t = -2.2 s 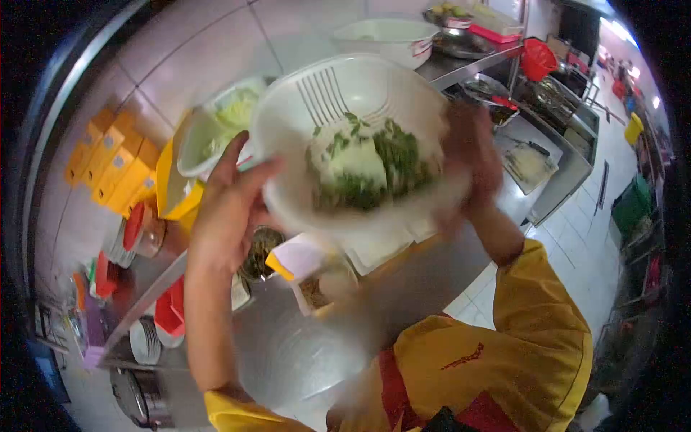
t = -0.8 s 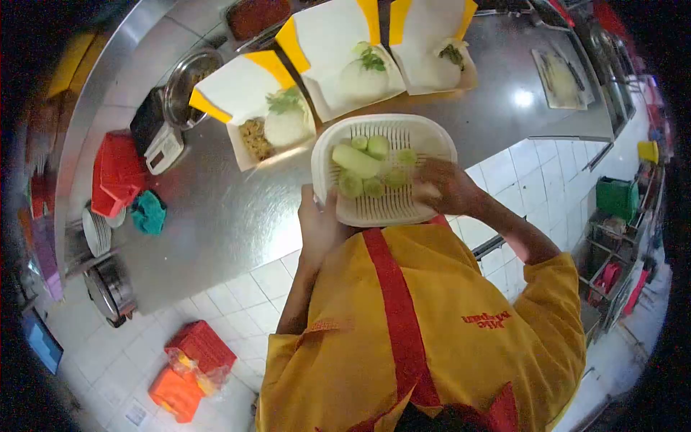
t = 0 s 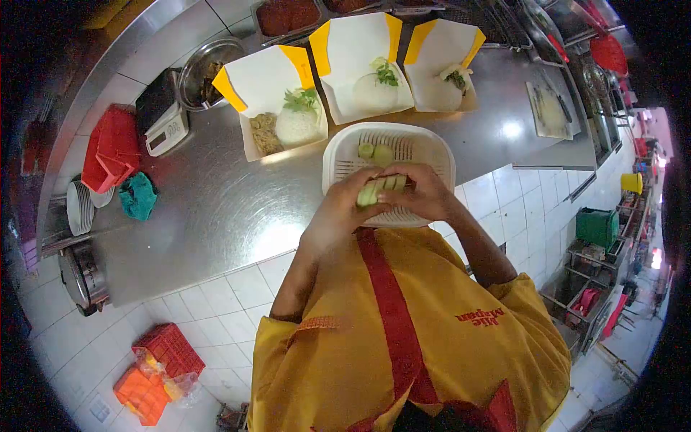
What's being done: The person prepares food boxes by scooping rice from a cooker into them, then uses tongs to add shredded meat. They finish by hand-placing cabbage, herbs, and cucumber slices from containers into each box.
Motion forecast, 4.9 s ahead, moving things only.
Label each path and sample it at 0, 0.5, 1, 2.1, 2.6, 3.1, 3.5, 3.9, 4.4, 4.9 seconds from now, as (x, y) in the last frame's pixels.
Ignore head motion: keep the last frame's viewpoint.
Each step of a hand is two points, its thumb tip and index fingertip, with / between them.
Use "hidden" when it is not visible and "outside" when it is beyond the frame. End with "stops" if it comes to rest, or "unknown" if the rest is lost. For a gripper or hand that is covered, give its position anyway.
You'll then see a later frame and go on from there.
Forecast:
bunch of cucumber slices: (389, 186) (321, 163) (297, 135) (301, 99) stops
small stack of cucumber slices: (367, 194) (284, 182) (268, 145) hidden hidden hidden hidden (320, 147) (392, 150) (383, 73)
left hand: (386, 201)/(384, 171) (300, 172)/(295, 160) (281, 139)/(284, 130) (285, 101)/(277, 90) (293, 106)/(285, 84) (286, 98)/(283, 84) (278, 105)/(282, 106) (304, 120)/(315, 129) (371, 143)/(372, 136) (371, 69)/(372, 66)
right hand: (382, 193)/(380, 178) (317, 149)/(318, 145) (309, 131)/(301, 114) (315, 97)/(314, 85) (315, 96)/(312, 85) (318, 102)/(319, 94) (309, 113)/(313, 96) (319, 160)/(319, 132) (394, 159)/(401, 135) (401, 83)/(403, 70)

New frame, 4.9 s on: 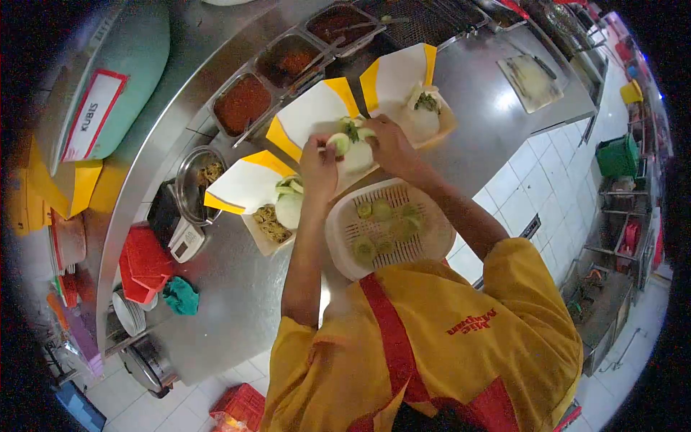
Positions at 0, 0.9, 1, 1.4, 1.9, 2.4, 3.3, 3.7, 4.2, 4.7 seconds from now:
small stack of cucumber slices: (348, 138) (354, 125) stops
few round cucumber slices: (365, 251) (365, 251) (365, 251) (366, 241) (343, 255) (356, 248) (343, 243) (372, 208) (431, 98) (425, 99)
left hand: (334, 142)/(334, 138) (337, 181)/(334, 174) (340, 214)/(336, 207) (341, 235)/(337, 228) (343, 253)/(344, 245) (357, 247)/(355, 235) (344, 242)/(342, 232) (373, 205)/(368, 193) (427, 93)/(430, 81) (385, 135)/(380, 121)
right hand: (369, 138)/(366, 125) (378, 196)/(379, 187) (376, 235)/(375, 222) (372, 248)/(366, 231) (399, 215)/(397, 200) (404, 233)/(399, 222) (394, 226)/(393, 218) (403, 215)/(397, 203) (444, 103)/(437, 95) (437, 195)/(439, 181)

